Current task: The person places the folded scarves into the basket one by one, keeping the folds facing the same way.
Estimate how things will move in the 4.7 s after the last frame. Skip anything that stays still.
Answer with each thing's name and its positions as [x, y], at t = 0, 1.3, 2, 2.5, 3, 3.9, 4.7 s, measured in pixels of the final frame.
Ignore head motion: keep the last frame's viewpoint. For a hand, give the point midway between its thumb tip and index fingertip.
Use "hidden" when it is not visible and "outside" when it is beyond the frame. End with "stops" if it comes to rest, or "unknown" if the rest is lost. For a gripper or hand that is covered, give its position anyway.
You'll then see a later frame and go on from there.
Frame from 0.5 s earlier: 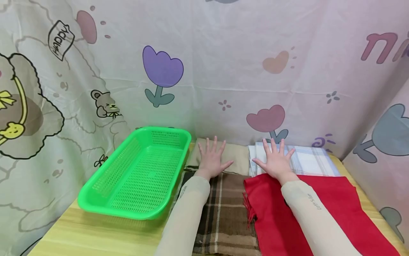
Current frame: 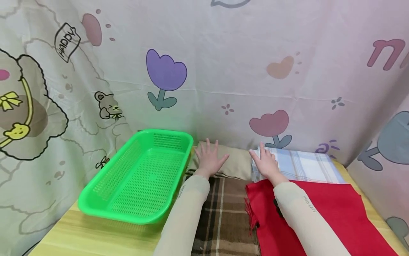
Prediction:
beige folded scarf: [229, 161] [222, 162] [227, 153] [245, 158] [244, 177] [254, 183] [251, 184]
left hand: [219, 148] [195, 168] [197, 144] [209, 147] [212, 178] [223, 195] [215, 177]
right hand: [253, 147] [236, 170] [241, 151] [259, 155] [264, 179] [275, 165] [273, 179]

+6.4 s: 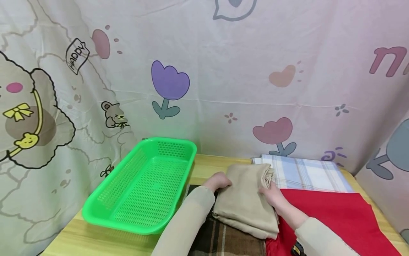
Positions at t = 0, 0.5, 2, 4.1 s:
beige folded scarf: [246, 198] [247, 191] [182, 160] [153, 188]
left hand: [225, 187] [225, 179] [159, 149] [139, 165]
right hand: [262, 186] [263, 180] [196, 148] [163, 171]

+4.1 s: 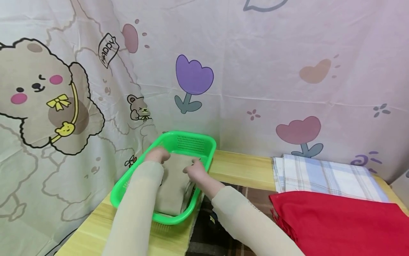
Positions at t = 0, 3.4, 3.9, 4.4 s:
brown plaid scarf: [214, 229] [251, 198] [251, 188] [257, 167]
left hand: [161, 158] [222, 183] [223, 176] [222, 151]
right hand: [184, 165] [271, 194] [269, 176] [283, 151]

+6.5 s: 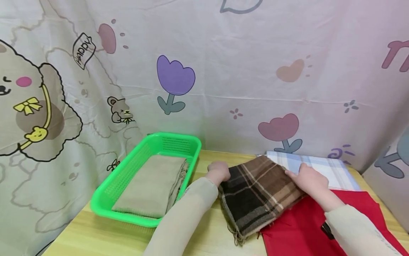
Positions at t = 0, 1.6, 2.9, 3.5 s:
brown plaid scarf: [259, 193] [249, 195] [242, 169] [215, 151]
left hand: [222, 177] [217, 181] [211, 152] [185, 136]
right hand: [291, 177] [269, 186] [261, 157] [236, 136]

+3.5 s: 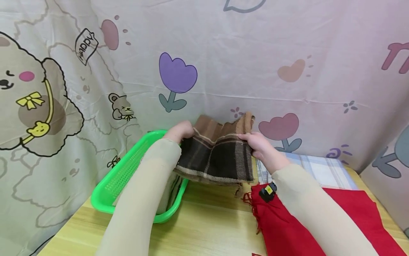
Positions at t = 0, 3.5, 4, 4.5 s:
brown plaid scarf: [216, 149] [162, 176] [164, 176] [166, 180]
right hand: [238, 134] [176, 160] [184, 159] [171, 182]

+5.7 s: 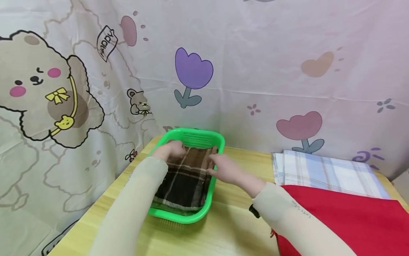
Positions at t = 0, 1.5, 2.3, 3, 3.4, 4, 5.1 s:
red fringed scarf: [345, 222] [345, 222] [345, 233] [342, 233] [305, 218] [306, 214] [292, 212]
left hand: [178, 153] [262, 184] [278, 211] [268, 207] [244, 203] [252, 194] [254, 185]

